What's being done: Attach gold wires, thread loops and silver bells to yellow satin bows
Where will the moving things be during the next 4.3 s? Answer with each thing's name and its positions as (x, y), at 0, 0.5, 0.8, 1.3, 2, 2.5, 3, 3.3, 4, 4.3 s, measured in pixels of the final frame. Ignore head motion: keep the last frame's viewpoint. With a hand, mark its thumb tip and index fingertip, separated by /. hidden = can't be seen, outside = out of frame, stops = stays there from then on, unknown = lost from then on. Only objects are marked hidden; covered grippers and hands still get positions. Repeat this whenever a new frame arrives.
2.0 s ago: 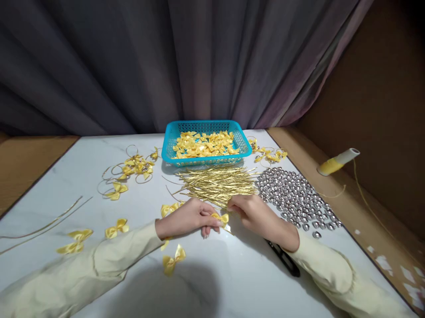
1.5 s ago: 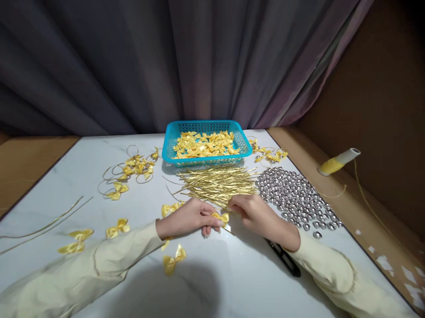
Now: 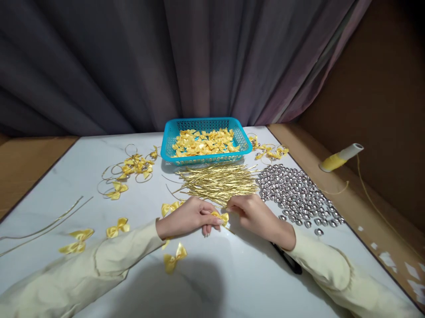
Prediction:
left hand: (224, 220)/(221, 229) (224, 219)/(223, 227) (224, 219)/(224, 227) (224, 222)/(222, 228) (224, 222)/(221, 228) (224, 222)/(222, 228) (224, 223)/(222, 229) (224, 225)/(222, 230) (225, 223)/(222, 228) (224, 222)/(226, 221)
right hand: (243, 213)/(230, 217) (245, 212)/(231, 215) (243, 209)/(232, 214) (244, 209)/(234, 214) (243, 210)/(233, 214) (245, 213)/(231, 215) (244, 213)/(231, 216) (242, 213)/(230, 217) (237, 216)/(234, 222) (234, 213)/(235, 218)

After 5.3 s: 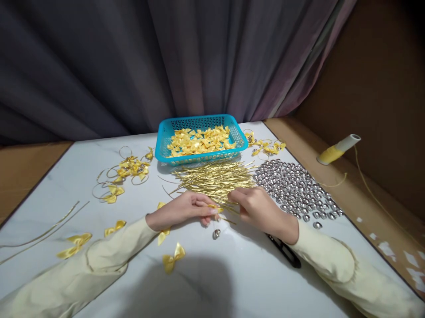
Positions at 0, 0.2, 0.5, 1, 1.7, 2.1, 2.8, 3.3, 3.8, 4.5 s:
small silver bell: (216, 233) (230, 231) (236, 229) stops
thin gold thread: (226, 208) (227, 208) (228, 205) (226, 205) (225, 205) (225, 206) hidden hidden (228, 216) (229, 217)
left hand: (218, 210)/(221, 212) (220, 206)/(218, 215) (219, 201)/(216, 210) (218, 206)/(220, 212) (216, 205)/(218, 218) (217, 207)/(218, 219) (218, 209)/(216, 224) (221, 205)/(221, 214) (222, 209)/(222, 214) (223, 208)/(224, 216)
right hand: (244, 205)/(234, 208) (244, 206)/(234, 209) (242, 205)/(231, 208) (242, 206)/(232, 209) (241, 207)/(232, 210) (239, 208)/(232, 210) (231, 211)/(230, 216) (236, 207)/(232, 210) stops

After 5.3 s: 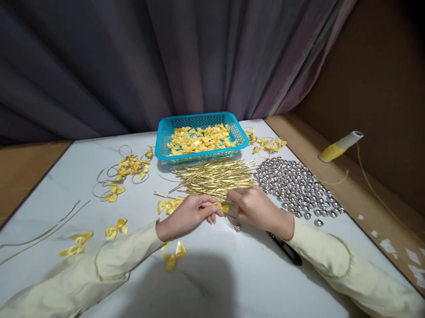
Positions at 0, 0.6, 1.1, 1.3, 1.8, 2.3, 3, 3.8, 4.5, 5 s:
yellow satin bow: (222, 208) (221, 207) (221, 207) (222, 207) (222, 208) (222, 208) (217, 207) (216, 214) (215, 215) (212, 204)
thin gold thread: (230, 216) (229, 215) (229, 215) (230, 215) (230, 216) (229, 217) (226, 211) (221, 207) stops
left hand: (222, 206)/(223, 213) (222, 206)/(223, 214) (222, 207)/(224, 213) (223, 206)/(224, 213) (222, 207)/(223, 214) (222, 206)/(224, 213) (217, 202)/(216, 207) (215, 205)/(215, 211) (216, 206)/(216, 214) (211, 196)/(210, 203)
right hand: (234, 205)/(233, 207) (238, 205)/(233, 207) (239, 206)/(233, 208) (240, 207)/(233, 208) (239, 206)/(233, 208) (236, 207)/(233, 210) (239, 205)/(230, 207) (231, 212)/(227, 217) (225, 215)/(225, 221) (226, 201)/(223, 203)

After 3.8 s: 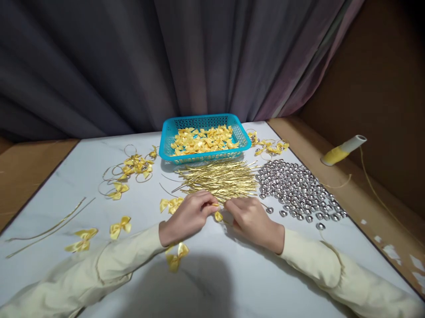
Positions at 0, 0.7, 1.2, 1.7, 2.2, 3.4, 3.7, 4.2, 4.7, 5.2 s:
yellow satin bow: (218, 214) (217, 215) (214, 204) (214, 205) (214, 208) (214, 199) (214, 199) (214, 200) (217, 199) (217, 186)
small silver bell: (239, 228) (239, 228) (239, 228) (239, 228) (239, 228) (239, 228) (239, 228) (239, 228) (239, 228) (246, 209)
thin gold thread: (223, 207) (223, 207) (223, 208) (223, 211) (220, 208) (222, 210) (221, 210) (222, 210) (224, 211) (229, 183)
left hand: (218, 205)/(217, 211) (218, 206)/(218, 214) (214, 196)/(213, 203) (214, 197)/(213, 206) (215, 200)/(214, 207) (213, 191)/(214, 194) (214, 191)/(214, 196) (214, 192)/(214, 196) (215, 193)/(215, 197) (221, 184)/(220, 198)
right hand: (233, 213)/(229, 217) (227, 215)/(227, 221) (228, 202)/(225, 203) (225, 202)/(230, 209) (230, 212)/(229, 222) (228, 204)/(227, 207) (228, 207)/(227, 212) (224, 203)/(225, 208) (222, 197)/(226, 206) (234, 181)/(234, 188)

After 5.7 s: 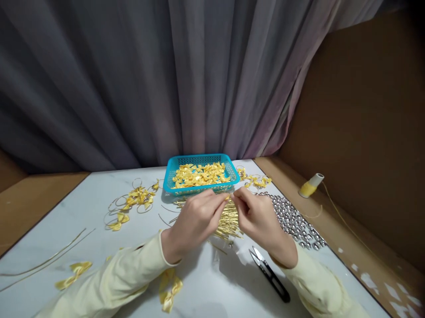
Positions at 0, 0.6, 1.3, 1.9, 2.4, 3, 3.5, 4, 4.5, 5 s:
yellow satin bow: (226, 200) (225, 194) (223, 186) (227, 186) (231, 194) (226, 192) (223, 183) (222, 179) (220, 178) (219, 177)
small silver bell: (230, 243) (224, 242) (225, 230) (227, 219) (224, 220) (228, 225) (227, 226) (223, 221) (215, 210) (206, 202)
thin gold thread: (231, 210) (226, 212) (224, 198) (225, 201) (227, 206) (225, 208) (221, 199) (221, 199) (218, 194) (211, 191)
left hand: (225, 202)/(231, 200) (222, 203)/(232, 196) (222, 186)/(224, 204) (223, 187)/(223, 207) (225, 191)/(210, 215) (228, 193)/(227, 207) (223, 182)/(216, 202) (221, 180)/(219, 196) (220, 177)/(223, 186) (219, 178)/(222, 185)
right hand: (235, 199)/(237, 209) (230, 195)/(233, 211) (224, 197)/(225, 202) (223, 194)/(225, 199) (219, 202)/(223, 208) (218, 205)/(226, 211) (216, 205)/(217, 205) (223, 200)/(223, 200) (224, 199)/(227, 202) (226, 201)/(228, 202)

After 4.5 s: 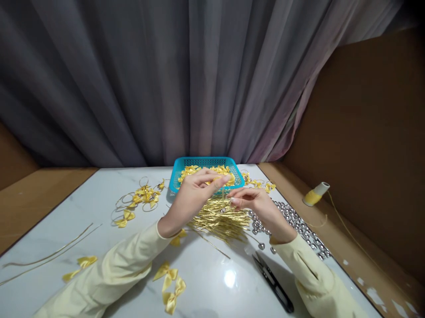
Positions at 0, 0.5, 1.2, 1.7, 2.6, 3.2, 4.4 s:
small silver bell: (224, 210) (215, 201) (220, 204) (215, 197) (221, 207) (218, 201) (219, 186)
thin gold thread: (225, 195) (219, 192) (220, 191) (219, 187) (225, 194) (224, 194) (231, 188)
left hand: (229, 178)/(231, 187) (228, 179)/(230, 186) (226, 177)/(228, 175) (223, 171)/(227, 178) (232, 181)/(238, 187) (229, 177)/(232, 182) (225, 176)/(228, 186)
right hand: (231, 201)/(233, 204) (233, 203)/(234, 204) (238, 204)/(240, 205) (238, 217)/(233, 207) (231, 209)/(228, 187) (233, 199)/(231, 214) (234, 195)/(240, 206)

